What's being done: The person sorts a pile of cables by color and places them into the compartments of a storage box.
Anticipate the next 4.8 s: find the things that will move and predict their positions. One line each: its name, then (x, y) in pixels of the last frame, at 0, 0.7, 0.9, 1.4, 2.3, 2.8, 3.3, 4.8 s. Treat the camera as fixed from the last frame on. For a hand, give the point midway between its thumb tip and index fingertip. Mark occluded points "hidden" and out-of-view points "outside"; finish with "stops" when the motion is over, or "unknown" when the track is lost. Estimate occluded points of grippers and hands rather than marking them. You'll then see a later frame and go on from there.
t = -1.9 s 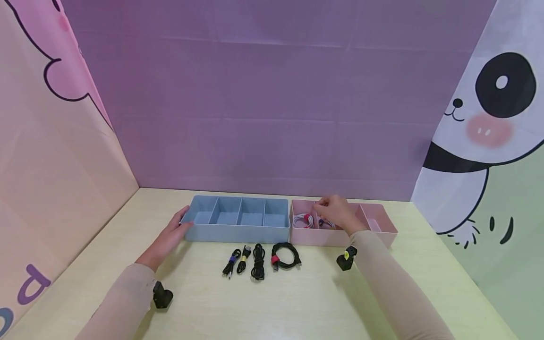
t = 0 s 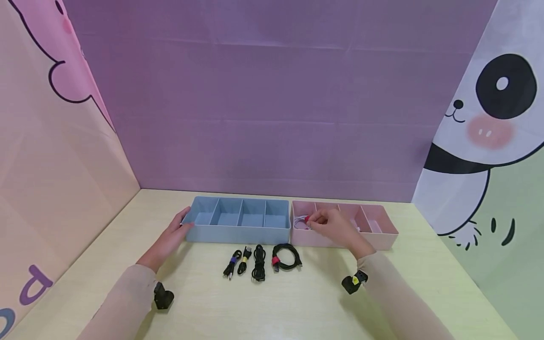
right hand: (301, 224) (296, 234) (294, 238) (288, 245) (283, 253) (283, 255) (283, 256) (283, 252)

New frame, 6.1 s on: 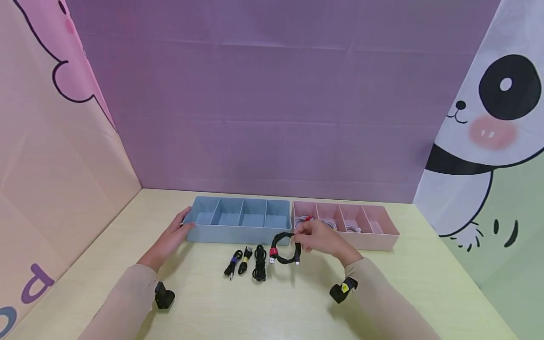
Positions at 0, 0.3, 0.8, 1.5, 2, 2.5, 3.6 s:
coiled black cable with red tie: (285, 248) (284, 244) (284, 237) (283, 227) (286, 222) (286, 214) (282, 212)
right hand: (285, 238) (285, 233) (284, 228) (285, 219) (287, 214) (288, 207) (284, 204)

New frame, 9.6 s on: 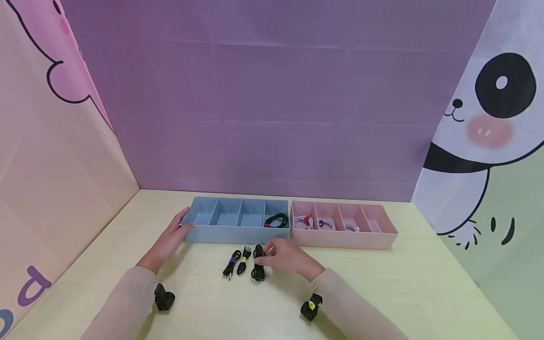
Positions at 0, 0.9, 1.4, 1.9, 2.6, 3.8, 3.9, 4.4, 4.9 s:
thick bundled black cable: (258, 263) (258, 264) (260, 263) (261, 262) (261, 262) (262, 257) (261, 255) (261, 250) (259, 245)

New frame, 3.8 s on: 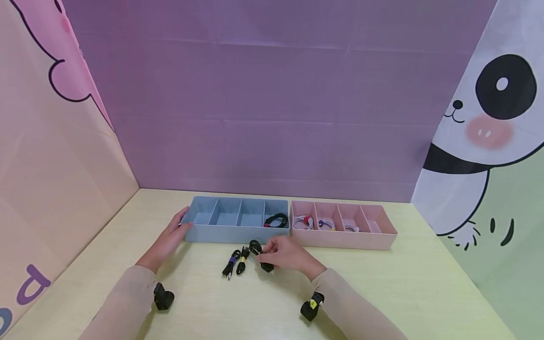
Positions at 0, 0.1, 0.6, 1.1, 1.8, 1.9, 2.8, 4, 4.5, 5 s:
thick bundled black cable: (261, 256) (261, 254) (260, 249) (259, 244) (256, 236) (256, 235) (255, 224) (253, 212) stops
right hand: (254, 254) (254, 253) (253, 248) (253, 244) (250, 236) (249, 235) (249, 225) (246, 213) stops

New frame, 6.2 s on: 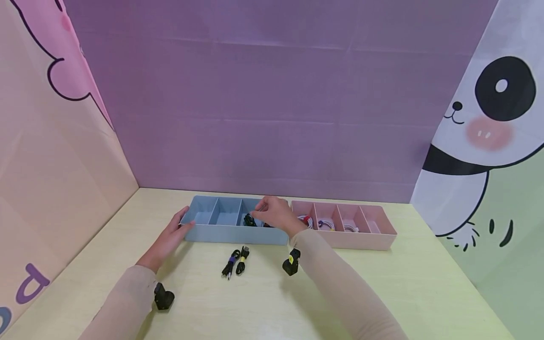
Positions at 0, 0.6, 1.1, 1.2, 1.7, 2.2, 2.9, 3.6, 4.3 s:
right hand: (247, 212) (245, 215) (244, 219) (244, 221) (243, 228) (240, 238) (240, 249) (238, 258) (237, 261)

